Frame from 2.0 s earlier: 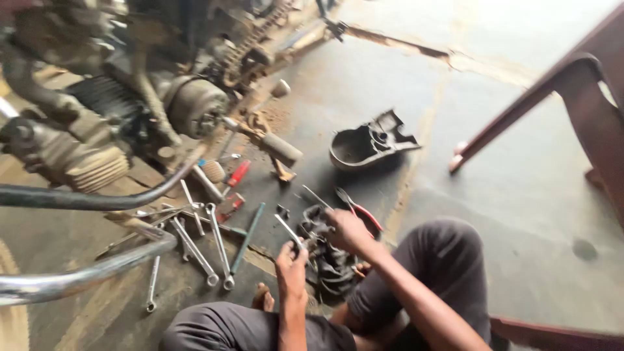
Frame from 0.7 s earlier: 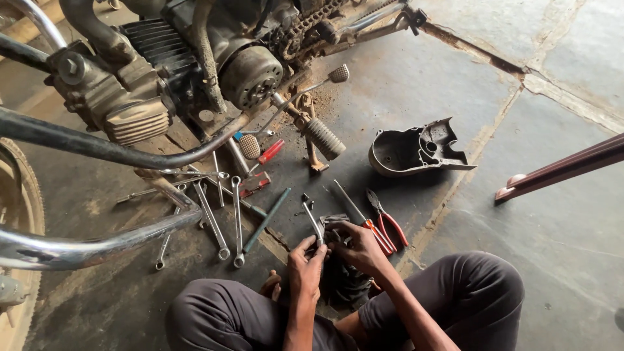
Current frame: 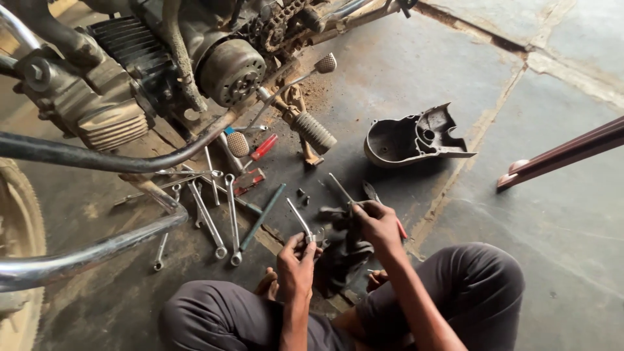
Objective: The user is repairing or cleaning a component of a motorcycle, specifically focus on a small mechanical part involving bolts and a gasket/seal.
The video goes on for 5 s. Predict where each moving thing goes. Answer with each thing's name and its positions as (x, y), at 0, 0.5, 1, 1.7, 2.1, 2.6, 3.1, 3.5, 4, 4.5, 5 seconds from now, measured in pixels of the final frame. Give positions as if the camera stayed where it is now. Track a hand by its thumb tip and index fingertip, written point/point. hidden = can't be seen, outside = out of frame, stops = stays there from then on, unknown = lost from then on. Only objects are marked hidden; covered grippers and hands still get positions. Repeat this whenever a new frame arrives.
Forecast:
small metal part with chrome rod: (307, 231) (302, 230) (303, 230) (287, 229) (303, 224) (310, 219) (312, 219) (311, 216) (312, 216) (302, 212) (309, 217)
dark greasy rag: (341, 249) (330, 240) (334, 245) (334, 244) (330, 247) (331, 248) (339, 242) (336, 247) (340, 244) (350, 249) (343, 247)
left hand: (314, 243)/(311, 234) (303, 233)/(304, 228) (303, 236)/(304, 232) (286, 233)/(285, 228) (302, 230)/(305, 224) (312, 229)/(309, 218) (315, 230)/(309, 219) (314, 227)/(309, 216) (314, 227)/(314, 220) (300, 223)/(304, 215) (313, 223)/(313, 222)
right hand: (355, 206)/(351, 206) (321, 248)/(313, 224) (314, 247)/(313, 232) (321, 232)/(327, 222) (311, 232)/(311, 213) (320, 225)/(318, 217) (354, 202)/(350, 199) (319, 225)/(319, 215) (354, 194)/(350, 205) (335, 226)/(349, 226) (320, 221)/(327, 223)

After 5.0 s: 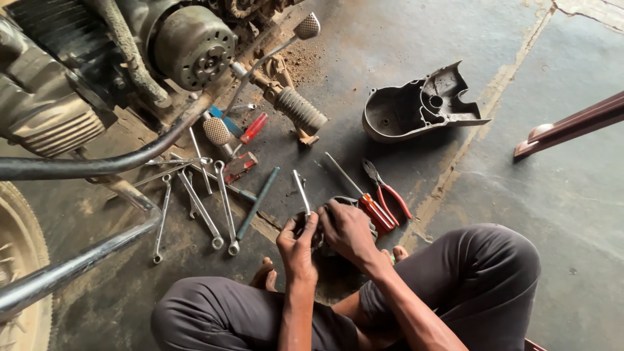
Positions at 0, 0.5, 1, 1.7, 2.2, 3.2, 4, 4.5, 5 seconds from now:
small metal part with chrome rod: (308, 210) (306, 213) (301, 218) (318, 192) (319, 188) (315, 188) (279, 213) (274, 229) (273, 228)
long screwdriver with red-orange handle: (364, 196) (364, 196) (344, 215) (374, 205) (350, 209) (350, 220) (360, 300) (338, 304) (327, 299)
left hand: (312, 216)/(312, 214) (305, 216)/(309, 225) (303, 218)/(304, 219) (316, 201)/(313, 193) (317, 195)/(314, 194) (317, 194)/(314, 197) (289, 219)/(274, 207) stops
right hand: (319, 214)/(327, 215) (348, 206)/(359, 194) (361, 216)/(364, 203) (366, 212)/(376, 191) (352, 233)/(354, 207) (354, 233)/(354, 216) (352, 253)/(350, 230) (333, 258)/(331, 245) (327, 258)/(323, 248)

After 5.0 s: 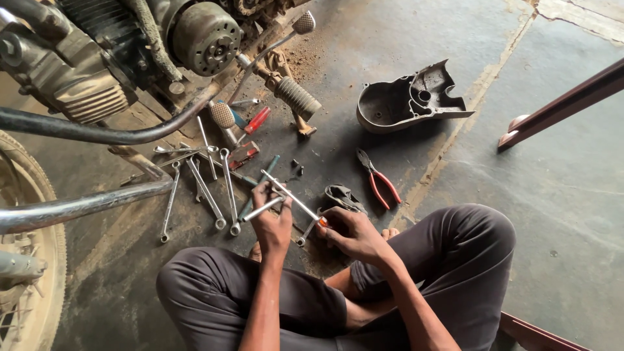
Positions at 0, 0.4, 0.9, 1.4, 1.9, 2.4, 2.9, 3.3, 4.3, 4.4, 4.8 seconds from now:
small metal part with chrome rod: (272, 203) (270, 202) (263, 201) (264, 199) (263, 193) stops
left hand: (287, 197)/(274, 183) (285, 196)/(269, 182) (279, 197)/(267, 182) (282, 193)/(266, 179) (279, 191)/(263, 174) (278, 192)/(262, 174) (277, 191)/(261, 174) (277, 193)/(259, 175) (279, 192)/(264, 175) (278, 190)/(268, 176) (281, 194)/(277, 180)
right hand: (322, 230)/(319, 222) (321, 232)/(326, 222) (318, 227)/(315, 239) (323, 229)/(323, 219) (323, 226)/(323, 212) (319, 219)/(313, 228) (317, 224)/(316, 221) (317, 227)/(317, 219) (313, 227)/(313, 230) (314, 226)/(313, 230) (312, 226)/(314, 235)

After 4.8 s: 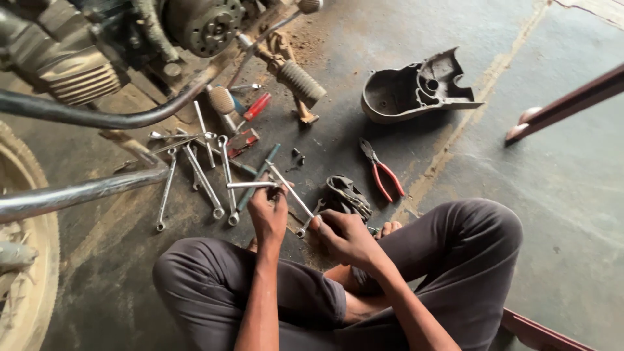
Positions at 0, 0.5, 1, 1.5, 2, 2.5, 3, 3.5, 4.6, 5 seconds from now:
small metal part with chrome rod: (265, 184) (264, 181) (262, 177) (266, 177) (267, 178) (262, 185) (257, 190) (250, 192) (256, 191) (258, 191)
left hand: (281, 187)/(278, 172) (279, 183)/(268, 171) (272, 183)/(262, 166) (275, 185)/(267, 171) (281, 182)/(269, 168) (282, 179)/(280, 171) (279, 179)/(270, 167) (272, 179)/(263, 173) (278, 178)/(266, 173) (278, 178)/(267, 173)
right hand: (313, 220)/(315, 229) (323, 210)/(327, 214) (326, 210)/(324, 233) (327, 209)/(325, 233) (326, 207)/(323, 233) (318, 217)/(320, 235) (318, 220)/(311, 238) (314, 223)/(306, 239) (309, 232)/(306, 237) (309, 229)/(309, 238)

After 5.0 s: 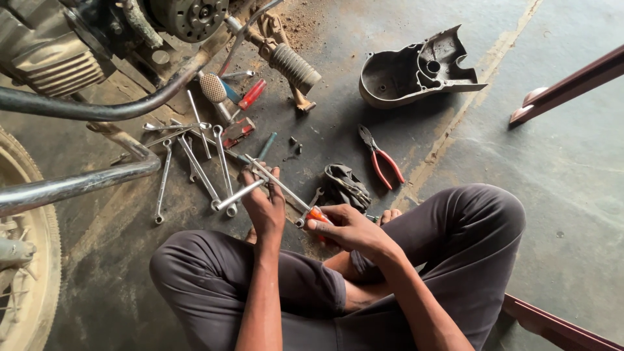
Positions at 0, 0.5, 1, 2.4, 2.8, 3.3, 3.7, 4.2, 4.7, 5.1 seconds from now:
small metal part with chrome rod: (254, 184) (255, 183) (256, 181) (254, 179) (254, 181) (255, 179) (256, 181) (258, 182) (267, 179) (265, 176)
left hand: (274, 171)/(263, 166) (274, 171)/(257, 164) (273, 171)/(258, 168) (274, 170)/(259, 163) (271, 173)/(264, 170) (274, 170)/(268, 172) (272, 172)/(265, 166) (277, 172)/(272, 163) (286, 174)/(283, 174) (279, 178)/(285, 176)
right hand: (308, 223)/(308, 231) (309, 220)/(312, 233) (312, 218)/(309, 229) (310, 218)/(307, 227) (309, 218)/(308, 229) (310, 217)/(308, 229) (313, 212)/(325, 209) (304, 224)/(314, 227) (307, 217)/(314, 230) (311, 210)/(313, 230)

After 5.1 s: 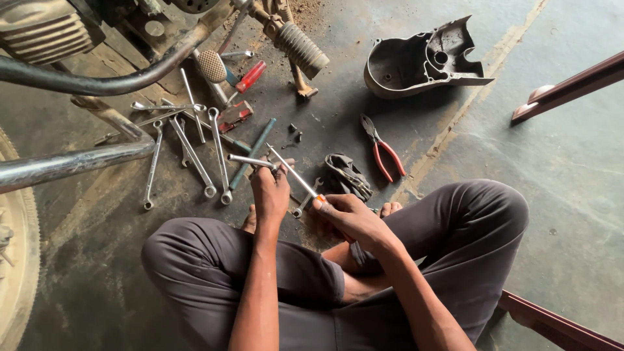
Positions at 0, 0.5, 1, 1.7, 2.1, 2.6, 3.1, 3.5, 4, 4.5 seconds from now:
small metal part with chrome rod: (266, 164) (279, 159) (307, 168) (312, 170) (308, 157) (315, 160) (320, 159) (320, 152) stops
long screwdriver with red-orange handle: (316, 197) (320, 193) (321, 196) (320, 195) (322, 197) (326, 196) (329, 192) (314, 193) stops
left hand: (281, 166)/(287, 164) (294, 166)/(293, 175) (322, 175)/(321, 184) (326, 178)/(321, 190) (320, 165)/(318, 171) (324, 173)/(317, 175) (319, 169)/(315, 164) (330, 161)/(334, 156) (330, 162)/(335, 162) (325, 156)/(336, 164)
right hand: (315, 201)/(315, 222) (320, 195)/(313, 203) (323, 189)/(309, 192) (324, 185)/(312, 196) (319, 194)/(314, 194) (326, 187)/(317, 193) (324, 186)/(316, 196) (301, 206)/(317, 180) (301, 207)/(310, 189) (300, 205)/(308, 186)

